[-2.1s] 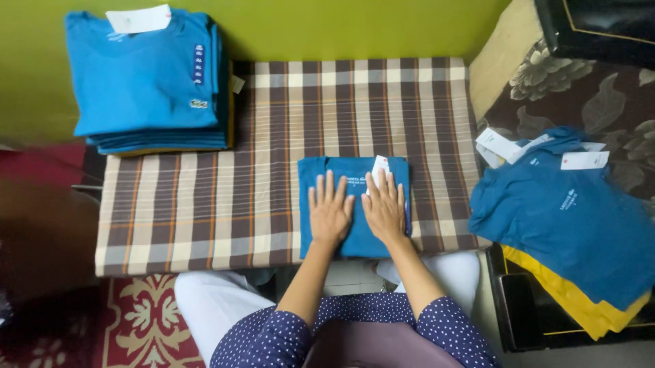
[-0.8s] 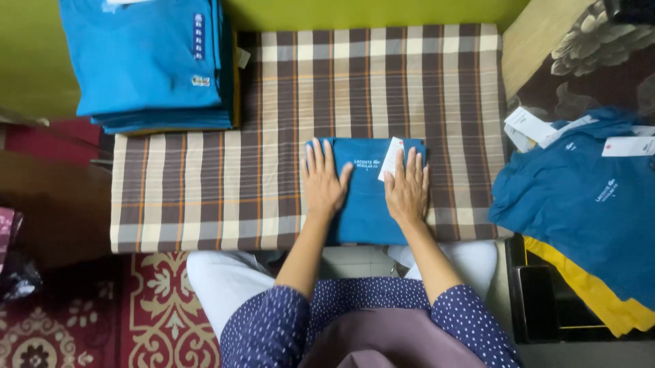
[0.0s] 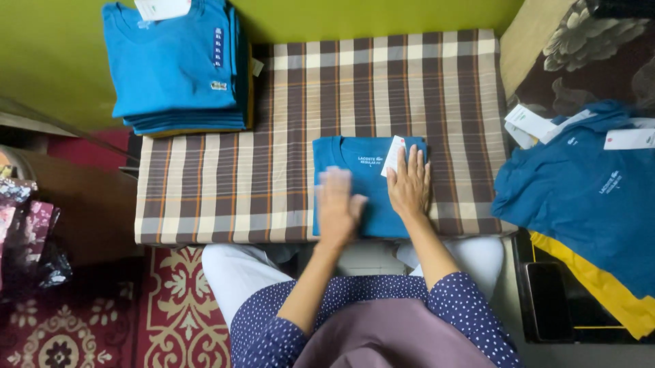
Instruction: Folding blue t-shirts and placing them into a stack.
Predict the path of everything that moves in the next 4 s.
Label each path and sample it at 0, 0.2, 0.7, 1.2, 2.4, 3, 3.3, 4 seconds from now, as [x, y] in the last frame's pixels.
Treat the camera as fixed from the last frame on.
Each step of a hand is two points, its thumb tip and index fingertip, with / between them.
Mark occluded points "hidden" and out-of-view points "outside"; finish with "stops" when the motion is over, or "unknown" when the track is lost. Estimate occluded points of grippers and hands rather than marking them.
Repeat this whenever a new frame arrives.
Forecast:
left hand: [363, 197]/[347, 171] [344, 204]/[325, 182] [342, 174]/[323, 156] [370, 174]/[366, 152] [345, 216]/[336, 192] [348, 211]/[334, 186] [366, 186]/[344, 162] [349, 161]/[330, 140]
right hand: [389, 170]/[402, 148] [388, 168]/[401, 147] [387, 170]/[400, 148] [373, 178]/[373, 156] [390, 211]/[391, 186] [391, 216]/[396, 193] [392, 190]/[408, 167] [397, 161]/[411, 141]

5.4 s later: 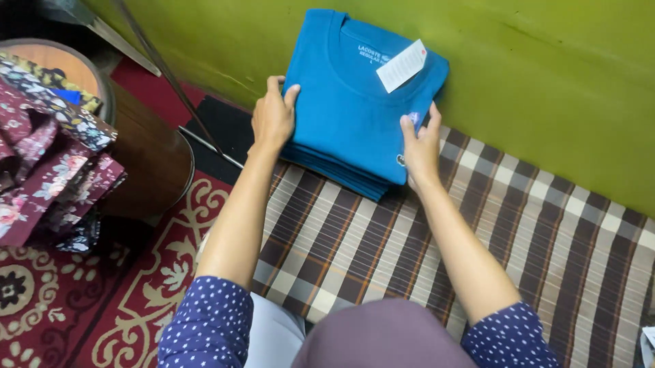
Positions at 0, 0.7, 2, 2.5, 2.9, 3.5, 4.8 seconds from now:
folded blue t-shirt with white tag: [360, 100] [347, 98] [372, 97] stops
loose blue t-shirt with white tag: outside outside outside outside outside [451, 292] [535, 193]
left hand: [296, 86]/[284, 82] [379, 53]/[380, 44] [404, 126]/[389, 85] [433, 315]/[430, 282] [432, 316]/[429, 283] [332, 266]/[344, 254] [462, 144]/[480, 118]
right hand: [406, 116]/[433, 102] [400, 68]/[398, 59] [452, 297]/[465, 274] outside outside outside/[382, 357] outside

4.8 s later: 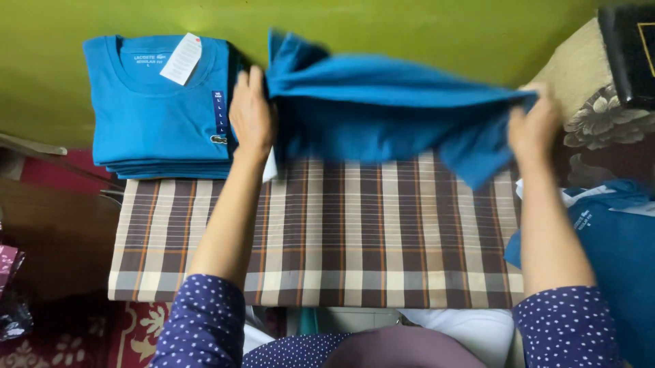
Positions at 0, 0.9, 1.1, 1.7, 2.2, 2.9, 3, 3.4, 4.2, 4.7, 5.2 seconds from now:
loose blue t-shirt with white tag: [394, 107] [385, 137] [387, 144] [374, 184] [373, 211] [377, 212] [381, 212] [393, 189] [375, 196] [371, 192] [364, 211]
left hand: [268, 103]/[259, 76] [334, 182]/[339, 159] [328, 176]/[333, 170] [257, 276]/[253, 293] [374, 263]/[372, 235] [292, 139]/[291, 98] [292, 133]/[293, 120] [325, 109]/[296, 92] [261, 213]/[221, 209] [213, 236]/[200, 236] [193, 264]/[184, 264]
right hand: [523, 110]/[522, 92] [404, 179]/[403, 171] [422, 223]/[418, 199] [515, 268]/[503, 254] [374, 246]/[372, 223] [471, 139]/[481, 136] [456, 133]/[476, 128] [486, 118]/[523, 110] [305, 231]/[301, 207] [424, 279]/[429, 244] [519, 296]/[504, 287]

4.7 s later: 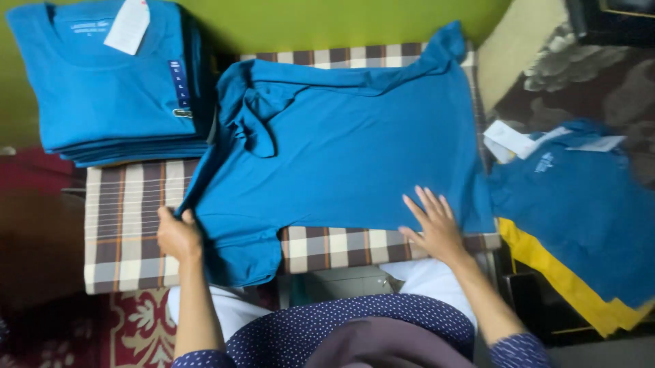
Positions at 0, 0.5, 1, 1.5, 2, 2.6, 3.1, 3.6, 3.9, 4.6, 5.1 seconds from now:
loose blue t-shirt with white tag: [343, 153] [338, 173] [337, 187] [338, 176] [353, 161] [343, 168] [328, 171] [330, 174] [330, 174] [330, 174] [329, 166]
left hand: [188, 212]/[173, 213] [170, 241]/[160, 241] [358, 229]/[351, 201] [292, 115]/[280, 94] [304, 91]/[286, 66] [343, 160]/[334, 139] [180, 185]/[141, 179] [270, 190]/[263, 184] [275, 173]/[257, 152] [239, 227]/[215, 211] [203, 269]/[167, 271]
right hand: [398, 229]/[401, 196] [486, 236]/[472, 230] [369, 223]/[364, 198] [444, 94]/[452, 81] [433, 70]/[468, 55] [391, 140]/[401, 118] [358, 154]/[362, 132] [350, 158]/[356, 136] [332, 186]/[331, 161] [261, 262]/[250, 239] [459, 245]/[466, 223]

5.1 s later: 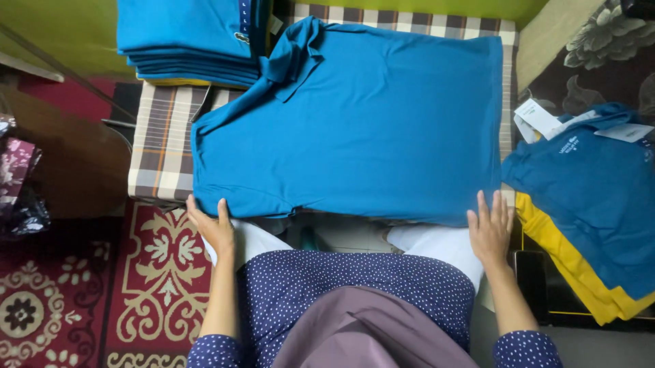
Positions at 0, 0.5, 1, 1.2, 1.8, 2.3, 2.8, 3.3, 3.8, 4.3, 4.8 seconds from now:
loose blue t-shirt with white tag: [353, 125] [356, 124] [365, 110] [368, 102] [364, 104] [359, 112] [356, 137] [358, 136] [358, 136] [356, 130] [360, 135]
left hand: [223, 200]/[190, 194] [215, 202]/[231, 221] [215, 100]/[227, 107] [242, 118]/[228, 101] [221, 125]/[202, 129] [201, 125]/[190, 134] [200, 152]/[189, 162] [353, 188]/[350, 162] [275, 173]/[261, 163] [230, 147]/[229, 145] [206, 96]/[186, 99]
right hand: [469, 212]/[480, 191] [485, 224]/[479, 202] [437, 197]/[442, 182] [432, 193]/[432, 172] [484, 131]/[497, 135] [488, 153]/[501, 163] [494, 175]/[506, 185] [377, 178]/[382, 150] [379, 146]/[377, 127] [267, 128]/[266, 115] [293, 132]/[286, 115]

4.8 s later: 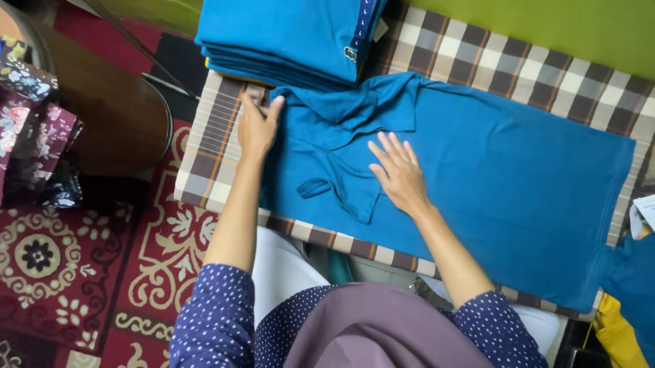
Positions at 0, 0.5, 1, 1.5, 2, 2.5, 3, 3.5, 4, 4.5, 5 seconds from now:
loose blue t-shirt with white tag: [440, 182] [445, 185] [443, 184] [446, 190] [441, 186] [441, 186] [441, 186] [441, 186] [457, 177] stops
left hand: [281, 99]/[256, 96] [293, 161]/[280, 158] [301, 156]/[281, 151] [305, 190]/[304, 181] [302, 142]/[292, 124] [289, 166]/[263, 145] [402, 180]/[399, 153] [447, 118]/[448, 91] [434, 72]/[428, 72] [469, 127]/[465, 94] [484, 196]/[475, 167]
right hand: [371, 166]/[368, 144] [348, 233]/[351, 202] [362, 210]/[363, 190] [357, 218]/[355, 210] [360, 213]/[362, 199] [348, 212]/[347, 181] [476, 198]/[483, 174] [476, 140]/[491, 113] [612, 144]/[622, 145] [492, 161]/[504, 134] [480, 198]/[491, 172]

